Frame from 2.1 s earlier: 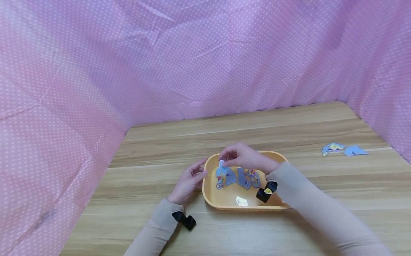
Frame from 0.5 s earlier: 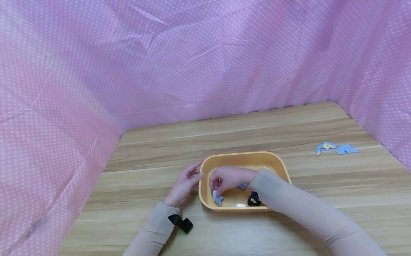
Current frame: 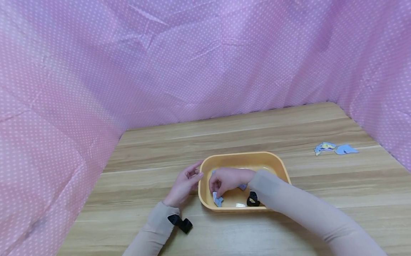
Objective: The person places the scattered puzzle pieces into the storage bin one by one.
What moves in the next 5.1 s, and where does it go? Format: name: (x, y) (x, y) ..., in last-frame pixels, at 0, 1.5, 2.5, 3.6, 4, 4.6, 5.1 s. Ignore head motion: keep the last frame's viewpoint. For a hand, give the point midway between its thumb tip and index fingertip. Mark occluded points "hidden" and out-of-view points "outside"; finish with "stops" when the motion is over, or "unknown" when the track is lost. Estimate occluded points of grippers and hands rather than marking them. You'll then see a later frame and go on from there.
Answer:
right hand: (213, 198) (213, 188) (230, 163) (279, 166) (297, 158) (315, 151) (320, 149)

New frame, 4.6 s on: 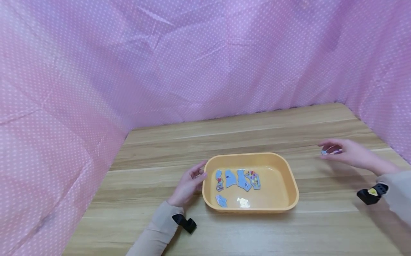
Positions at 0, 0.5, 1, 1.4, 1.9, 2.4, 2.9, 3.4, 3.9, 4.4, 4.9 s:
blue and yellow patterned puzzle piece: (328, 151) (328, 151) (331, 149) (330, 149) (321, 153) (318, 156) (319, 158) (313, 156) (302, 159) (296, 153) (295, 150)
right hand: (322, 152) (327, 151) (329, 152) (328, 153) (322, 155) (319, 157) (321, 158) (318, 157) (308, 161) (303, 154) (302, 147)

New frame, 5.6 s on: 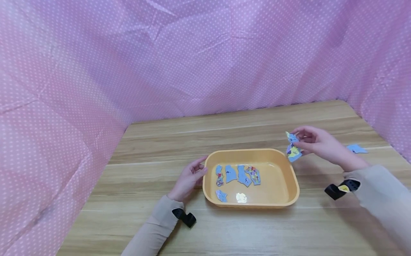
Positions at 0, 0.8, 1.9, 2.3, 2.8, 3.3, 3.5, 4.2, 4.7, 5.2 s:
blue and yellow patterned puzzle piece: (293, 146) (258, 155) (236, 173) (237, 181) (236, 188) (237, 191) (238, 192) (240, 194) stops
right hand: (293, 140) (254, 147) (228, 163) (228, 174) (228, 180) (228, 185) (229, 187) (228, 192) (231, 194) (227, 186)

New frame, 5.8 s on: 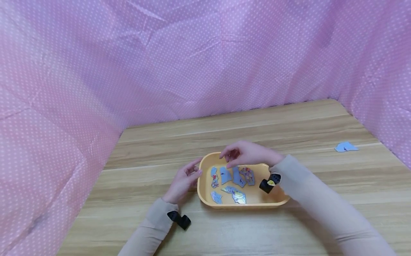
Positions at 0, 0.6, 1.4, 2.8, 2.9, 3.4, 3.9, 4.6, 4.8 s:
blue puzzle piece with dark mark: (345, 146) (345, 146) (345, 146) (345, 146) (345, 146) (343, 149) (337, 152) (333, 154) (332, 154)
right hand: (222, 165) (251, 145) (303, 137) (340, 150) (341, 150) (343, 152) (341, 153) (337, 156) (337, 156)

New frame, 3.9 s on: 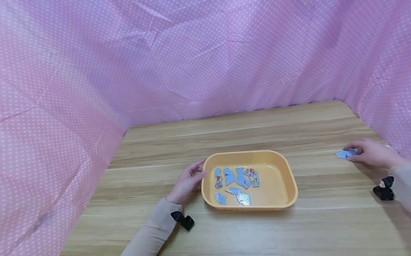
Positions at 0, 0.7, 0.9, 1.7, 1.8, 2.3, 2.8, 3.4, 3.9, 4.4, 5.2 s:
blue puzzle piece with dark mark: (346, 154) (342, 156) (342, 156) (330, 156) (325, 158) (303, 158) (277, 153) (253, 157) (246, 163) (247, 174) (253, 186)
right hand: (348, 155) (344, 158) (344, 158) (327, 152) (321, 154) (299, 153) (276, 149) (250, 151) (242, 157) (241, 170) (245, 184)

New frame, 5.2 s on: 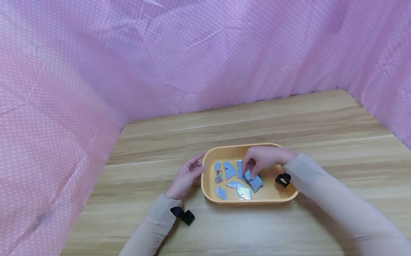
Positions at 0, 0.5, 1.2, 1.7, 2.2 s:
blue puzzle piece with dark mark: (254, 181) (258, 187) stops
right hand: (246, 179) (249, 185) (252, 187) (250, 184) unknown

